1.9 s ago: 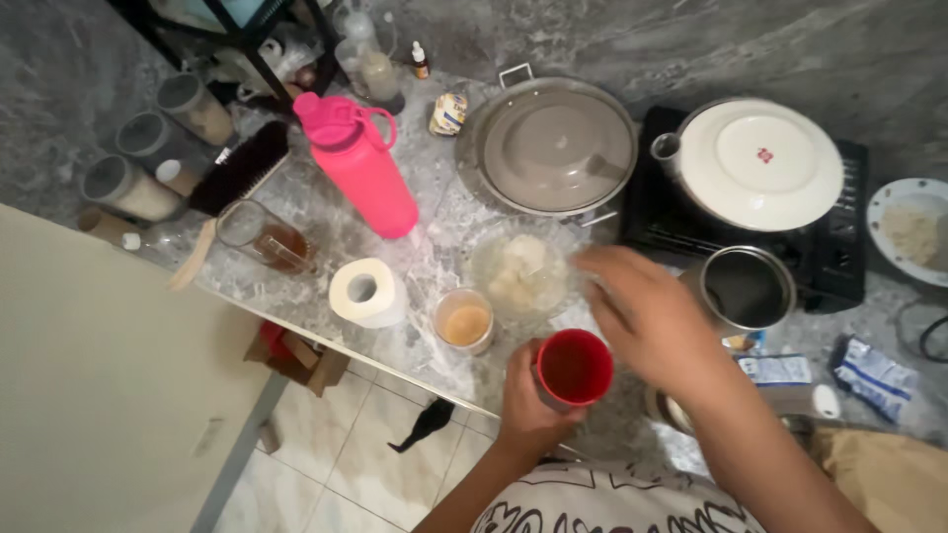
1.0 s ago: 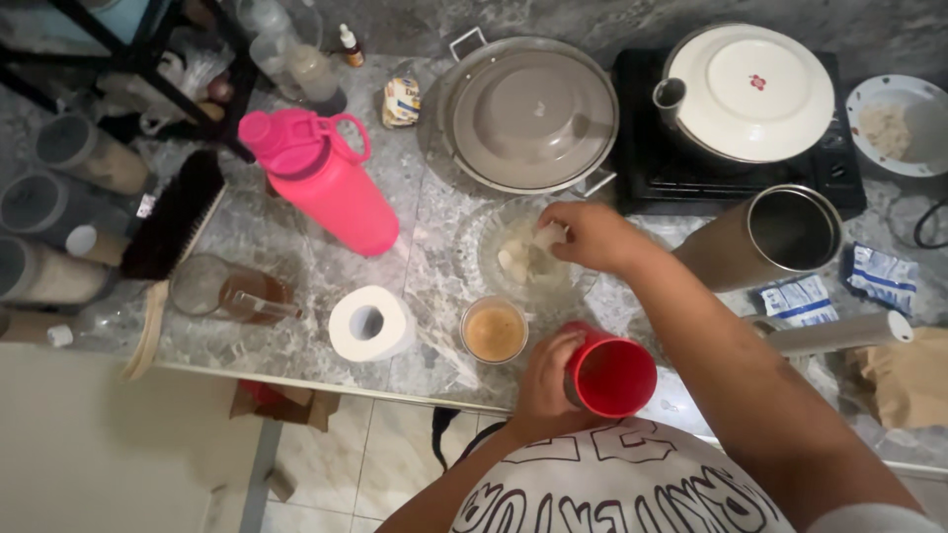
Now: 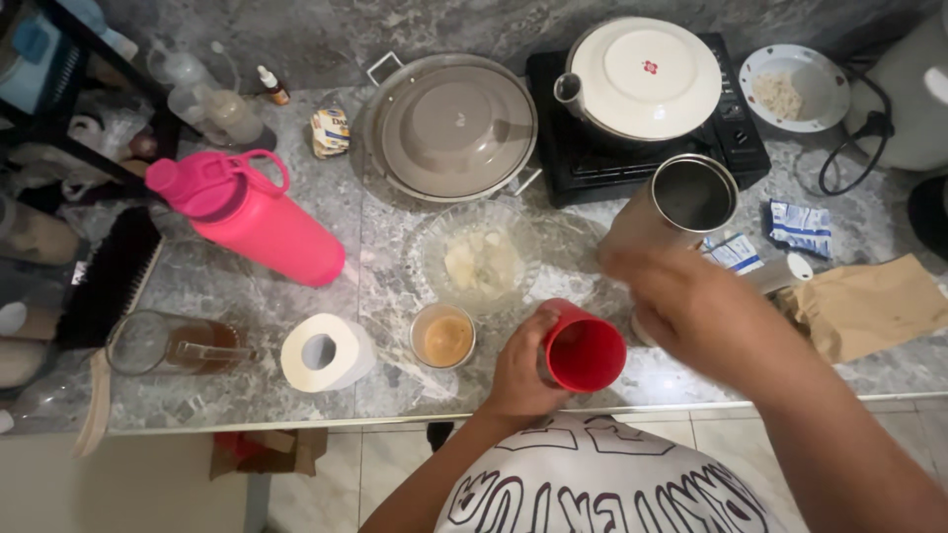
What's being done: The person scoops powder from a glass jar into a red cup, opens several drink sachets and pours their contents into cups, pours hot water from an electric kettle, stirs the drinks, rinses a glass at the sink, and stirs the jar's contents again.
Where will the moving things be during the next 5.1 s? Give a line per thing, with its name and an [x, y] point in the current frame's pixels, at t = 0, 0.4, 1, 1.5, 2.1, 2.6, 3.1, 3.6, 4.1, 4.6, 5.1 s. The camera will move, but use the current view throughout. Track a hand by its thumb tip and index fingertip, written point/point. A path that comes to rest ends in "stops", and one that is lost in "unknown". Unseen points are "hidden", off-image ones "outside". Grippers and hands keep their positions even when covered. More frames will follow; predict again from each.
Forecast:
red plastic cup: [584, 352] [570, 367] [561, 359] [562, 348] [547, 350] [562, 352] [559, 349] [557, 339] [563, 343] [561, 354] [564, 352]
ice cube: hidden hidden hidden hidden hidden hidden hidden [473, 239] [562, 283] hidden hidden
left hand: [586, 387]/[553, 317] [567, 402]/[537, 331] [557, 396]/[528, 328] [562, 384]/[530, 318] [564, 381]/[530, 315] [561, 382]/[525, 316] [555, 392]/[526, 321] [555, 383]/[523, 311] [560, 384]/[526, 310] [559, 393]/[530, 317] [564, 394]/[543, 330]
right hand: [639, 310]/[609, 278] [493, 267]/[459, 230] [475, 254]/[469, 249] [474, 243]/[468, 236] [570, 362]/[536, 352] [556, 330]/[531, 320] [485, 276]/[450, 268] [476, 257]/[471, 251] [548, 313]/[537, 305] [575, 346]/[548, 324] [495, 280]/[473, 267]

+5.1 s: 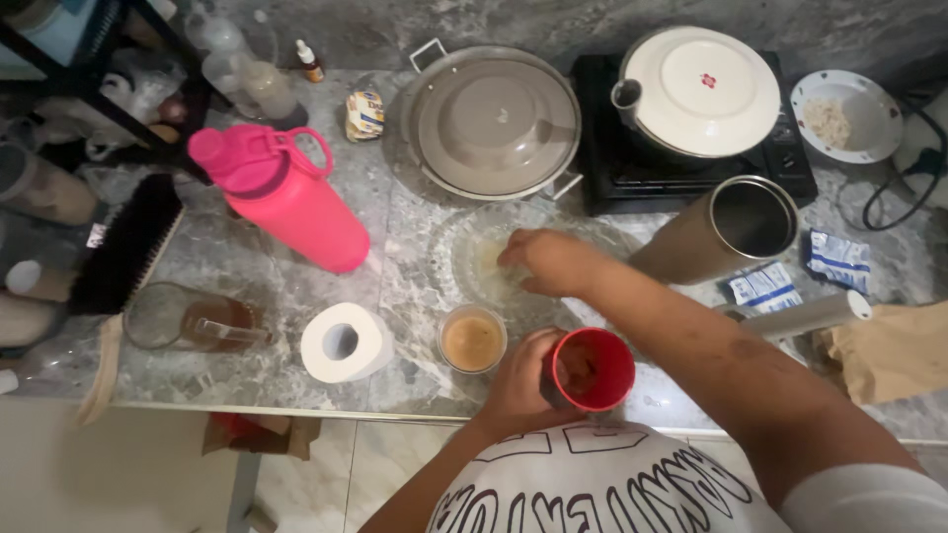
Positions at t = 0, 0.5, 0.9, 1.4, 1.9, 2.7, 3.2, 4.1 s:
red plastic cup: [591, 369] [591, 361] [596, 360] [590, 363] [595, 363] [614, 347] [644, 344] [644, 344]
glass jar: [733, 315] [733, 315] [733, 315] [733, 315] [733, 315] [733, 315] [733, 315] [750, 350]
white handheld milk frother: [809, 315] [809, 315] [809, 315] [809, 315] [809, 315] [809, 315] [819, 329] [913, 372]
ice cube: hidden [538, 235] [553, 244] [555, 255] [629, 339] hidden hidden hidden
left hand: [590, 413]/[573, 343] [586, 411]/[563, 330] [589, 410]/[566, 329] [585, 407]/[558, 330] [592, 410]/[563, 329] [605, 386]/[581, 313] [585, 412]/[559, 366] [763, 381]/[688, 328]
right hand: [528, 286]/[506, 269] [538, 249]/[521, 234] [549, 261]/[537, 243] [561, 271]/[543, 255] [624, 354]/[608, 329] [841, 350]/[864, 341] [779, 350]/[798, 299] [880, 370]/[909, 332]

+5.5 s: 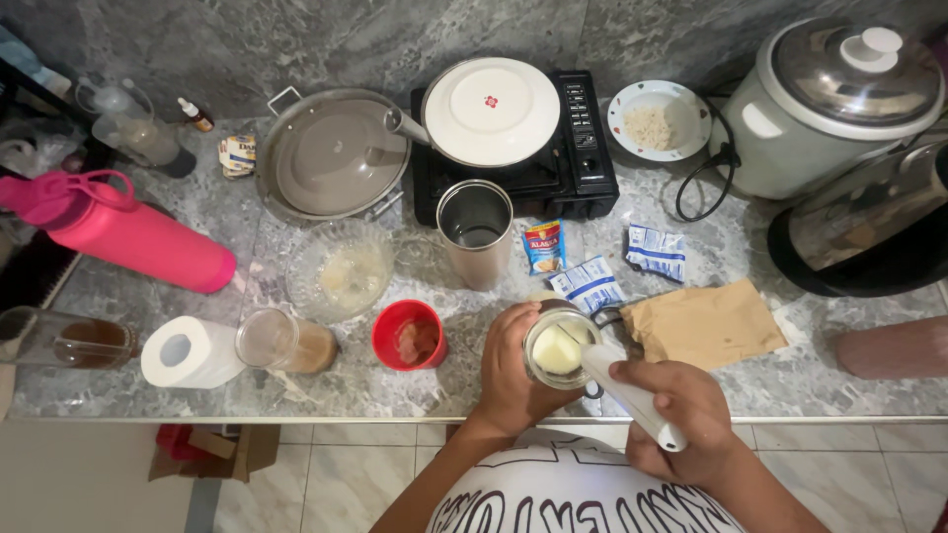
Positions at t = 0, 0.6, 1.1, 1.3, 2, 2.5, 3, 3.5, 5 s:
white handheld milk frother: [634, 397] [623, 410] [622, 417] [621, 419] [618, 432] [620, 434] [617, 430] [615, 424] [618, 410]
left hand: [585, 378]/[534, 314] [591, 380]/[531, 322] [593, 384]/[531, 327] [590, 385]/[526, 323] [581, 381]/[519, 324] [576, 379]/[515, 324] [578, 378]/[515, 325] [579, 380]/[516, 325] [570, 372]/[514, 318]
right hand: [632, 413]/[661, 394] [630, 417]/[657, 399] [633, 416]/[664, 401] [633, 417]/[661, 400] [634, 427]/[664, 409] [635, 432]/[668, 409] [634, 428]/[669, 408] [633, 424]/[667, 403] [633, 412]/[669, 388]

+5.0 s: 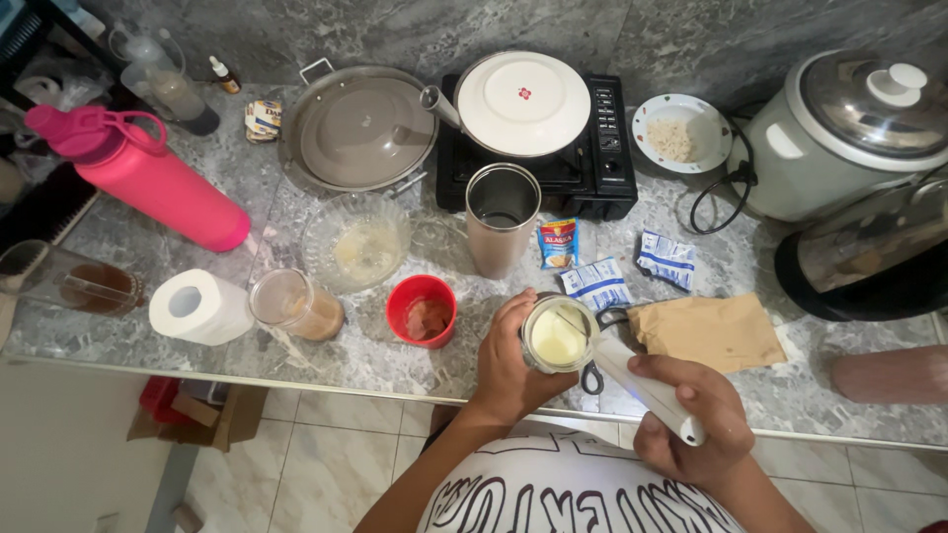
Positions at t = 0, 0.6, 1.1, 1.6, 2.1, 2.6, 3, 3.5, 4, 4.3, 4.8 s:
glass jar: [558, 335] [558, 336] [549, 333] [549, 335] [537, 333] [524, 337] stops
white handheld milk frother: [647, 388] [650, 390] [661, 406] [661, 407] [705, 384] [673, 328] [666, 321] [671, 311] [693, 294] [665, 295] [570, 263]
left hand: [576, 367]/[531, 305] [576, 369]/[531, 306] [565, 364]/[522, 307] [563, 366]/[522, 309] [557, 359]/[512, 306] [540, 360]/[496, 312] [538, 360]/[496, 313] [538, 363]/[495, 309] [539, 379]/[512, 325] [510, 377]/[490, 345] [415, 357]/[370, 320]
right hand: [644, 407]/[686, 382] [649, 407]/[688, 387] [666, 423]/[711, 399] [666, 421]/[703, 395] [733, 390]/[775, 367] [709, 333]/[679, 317] [694, 329]/[670, 320] [698, 324]/[673, 310] [711, 335]/[684, 292] [660, 327]/[673, 301] [552, 283]/[565, 260]

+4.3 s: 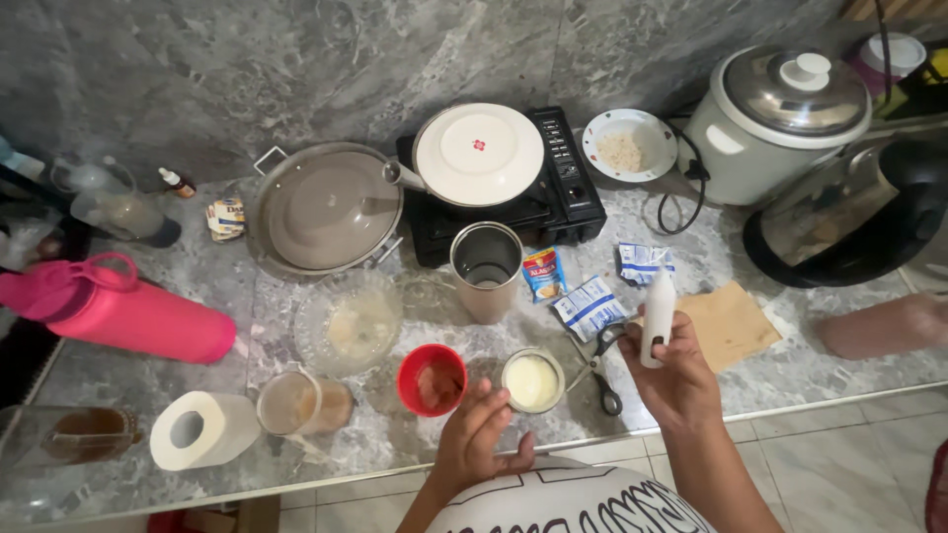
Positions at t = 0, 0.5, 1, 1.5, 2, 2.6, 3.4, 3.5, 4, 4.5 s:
white handheld milk frother: [658, 317] [554, 296] [540, 290] [570, 244] [600, 252] stops
left hand: [531, 433]/[504, 411] [431, 436]/[379, 416] [420, 435]/[366, 405] [415, 437]/[368, 407] [426, 429]/[380, 392] [431, 433]/[381, 394] [424, 438]/[373, 402] [425, 436]/[375, 398] [429, 436]/[383, 396] [433, 437]/[392, 396]
right hand: [661, 350]/[666, 319] [545, 319]/[552, 294] [539, 304]/[548, 281] [563, 260]/[583, 236] [593, 266]/[610, 249] [595, 285]/[621, 270] [559, 289]/[576, 278] [563, 313]/[584, 285] [589, 328]/[588, 314] [574, 322]/[586, 289]

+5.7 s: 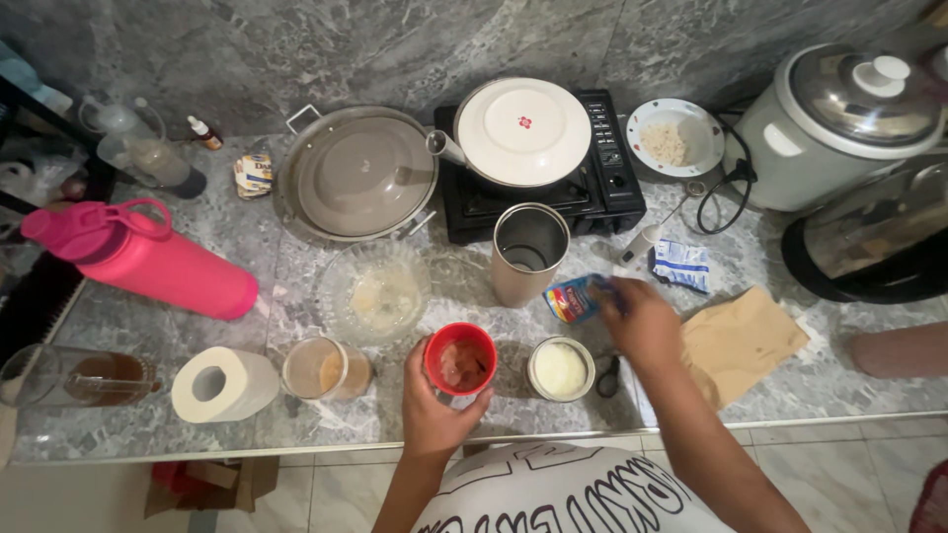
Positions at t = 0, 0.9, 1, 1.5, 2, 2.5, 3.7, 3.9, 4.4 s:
red plastic cup: [459, 360] [477, 366] [483, 370] [496, 368] [497, 362] [495, 361] [492, 366] [493, 368] [490, 373]
glass jar: [561, 369] [559, 368] [560, 371] [567, 370] [551, 360] [549, 357] [533, 355] [523, 351] [534, 349]
blue and white sachet: [603, 293] [564, 286] stops
red and blue Alaska sachet: [572, 299] [535, 302] stops
black-handled scissors: [609, 373] [590, 324] [590, 324] [590, 324] [590, 324] hidden hidden hidden hidden
brown paper bag: [739, 343] [707, 341] stops
left hand: [488, 389]/[426, 337] [497, 392]/[452, 336] [500, 396]/[456, 337] [507, 391]/[468, 337] [510, 388]/[471, 337] [512, 384]/[469, 337] [519, 384]/[468, 337] stops
right hand: [607, 300]/[614, 280] [542, 404]/[563, 337] [543, 405]/[566, 339] [560, 409]/[586, 329] [553, 394]/[554, 324] [552, 387]/[541, 325] [538, 374]/[521, 322] [530, 370]/[510, 319] [534, 389]/[532, 309]

